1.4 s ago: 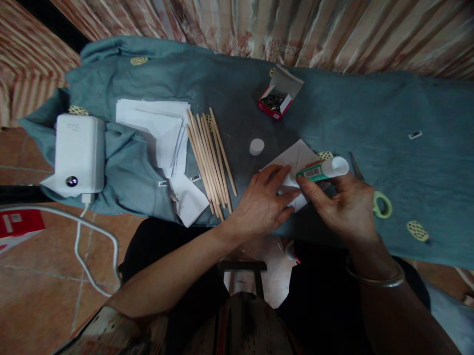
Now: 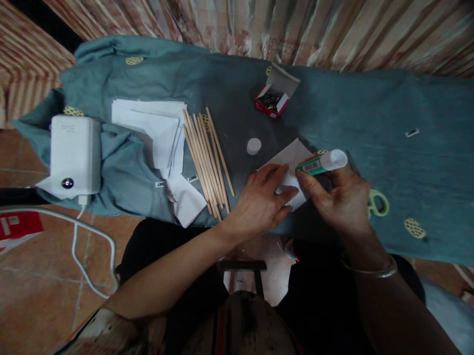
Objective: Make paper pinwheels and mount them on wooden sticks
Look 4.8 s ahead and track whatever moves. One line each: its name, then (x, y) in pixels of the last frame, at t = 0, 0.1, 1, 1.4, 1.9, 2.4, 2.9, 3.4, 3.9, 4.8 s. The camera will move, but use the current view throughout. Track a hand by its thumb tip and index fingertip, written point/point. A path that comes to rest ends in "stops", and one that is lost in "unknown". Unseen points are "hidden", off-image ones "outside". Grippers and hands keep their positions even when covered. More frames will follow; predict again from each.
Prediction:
green and white glue stick: (321, 164) (322, 163) (364, 162) (362, 173) (375, 189) (373, 190) (342, 192) (259, 136) (257, 144) (257, 144)
white glue stick cap: (254, 146) (254, 146) (270, 151) (279, 154) (319, 187) (319, 189) (302, 192) (237, 146) (236, 153) (236, 153)
slit white paper square for pinwheel: (292, 174) (292, 174) (292, 174) (292, 174) (292, 174) (292, 174) (292, 174) (292, 174) (294, 174) (296, 191)
left hand: (293, 210)/(295, 194) (293, 210)/(295, 194) (263, 160)/(271, 139) (284, 160)/(282, 144) (330, 201)/(318, 178) (325, 202)/(316, 178) (313, 203)/(308, 184) (244, 150)/(245, 139) (279, 198)/(283, 195) (289, 217)/(288, 216)
right hand: (298, 175)/(305, 167) (298, 175)/(305, 166) (346, 164)/(344, 166) (339, 177)/(341, 170) (363, 190)/(359, 185) (358, 193)/(346, 186) (333, 196)/(323, 188) (318, 196)/(313, 184) (317, 210)/(303, 191) (303, 220)/(298, 215)

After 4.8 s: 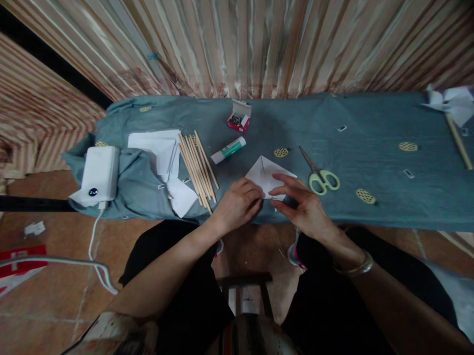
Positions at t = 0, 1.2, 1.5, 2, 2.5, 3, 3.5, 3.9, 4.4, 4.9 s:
left hand: (262, 199)/(264, 201) (261, 198)/(267, 196) (262, 197)/(268, 195) (261, 197)/(267, 196) (261, 198)/(268, 196) (262, 198)/(266, 196) (252, 187)/(256, 187) (269, 203)/(268, 197) (267, 203)/(265, 202) (266, 209)/(266, 206)
right hand: (273, 200)/(269, 197) (272, 194)/(271, 196) (272, 194)/(272, 197) (273, 194)/(270, 195) (277, 195)/(261, 188) (276, 199)/(260, 188) (291, 188)/(283, 180) (289, 194)/(281, 189) (290, 199)/(280, 191) (279, 200)/(276, 200)

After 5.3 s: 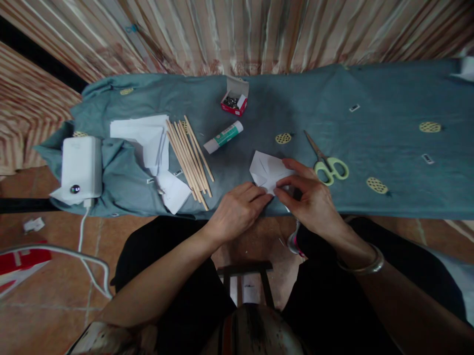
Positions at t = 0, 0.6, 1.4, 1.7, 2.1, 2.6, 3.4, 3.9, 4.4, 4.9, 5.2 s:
left hand: (267, 204)/(272, 198) (268, 202)/(270, 198) (267, 202)/(273, 198) (267, 201)/(272, 198) (268, 201)/(269, 199) (255, 187)/(259, 185) (267, 197)/(265, 195) (271, 207)/(272, 198) stops
right hand: (278, 189)/(276, 190) (278, 189)/(274, 188) (277, 190)/(266, 183) (278, 194)/(259, 185) (277, 198)/(257, 186) (298, 179)/(284, 169) (297, 193)/(282, 179) (284, 191)/(280, 192) (279, 184)/(277, 189) stops

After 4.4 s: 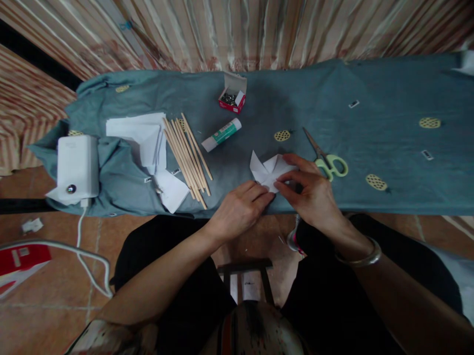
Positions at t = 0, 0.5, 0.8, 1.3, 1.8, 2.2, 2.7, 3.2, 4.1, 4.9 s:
left hand: (268, 203)/(274, 196) (268, 202)/(274, 197) (269, 202)/(273, 196) (269, 202)/(273, 196) (269, 202)/(272, 198) (271, 200)/(272, 197) (259, 188)/(261, 185) (275, 201)/(272, 191) (273, 194)/(270, 193) (272, 197)/(275, 191)
right hand: (278, 182)/(276, 186) (277, 182)/(276, 185) (277, 182)/(276, 185) (279, 183)/(271, 182) (278, 191)/(260, 181) (281, 190)/(263, 182) (300, 175)/(286, 169) (296, 186)/(287, 182) (301, 184)/(291, 180) (280, 181)/(278, 178)

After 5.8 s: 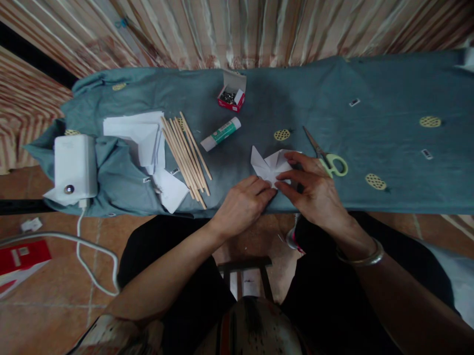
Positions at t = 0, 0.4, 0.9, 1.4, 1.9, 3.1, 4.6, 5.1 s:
right hand: (279, 182)/(274, 182) (279, 183)/(272, 180) (279, 183)/(271, 180) (281, 184)/(271, 177) (285, 186)/(267, 176) (295, 191)/(281, 182) stops

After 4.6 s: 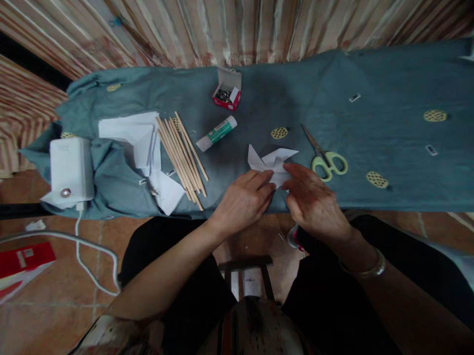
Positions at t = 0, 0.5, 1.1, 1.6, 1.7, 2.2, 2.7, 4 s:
left hand: (272, 196)/(275, 189) (273, 195)/(276, 189) (269, 190)/(279, 165) (268, 194)/(278, 163) (270, 196)/(279, 163) (264, 169)/(244, 137) (276, 179)/(272, 178) (272, 177)/(267, 177)
right hand: (290, 193)/(277, 190) (290, 192)/(277, 189) (280, 170)/(293, 146) (274, 166)/(289, 139) (275, 167)/(293, 138) (279, 163)/(299, 132) (279, 169)/(298, 131) (271, 175)/(292, 131)

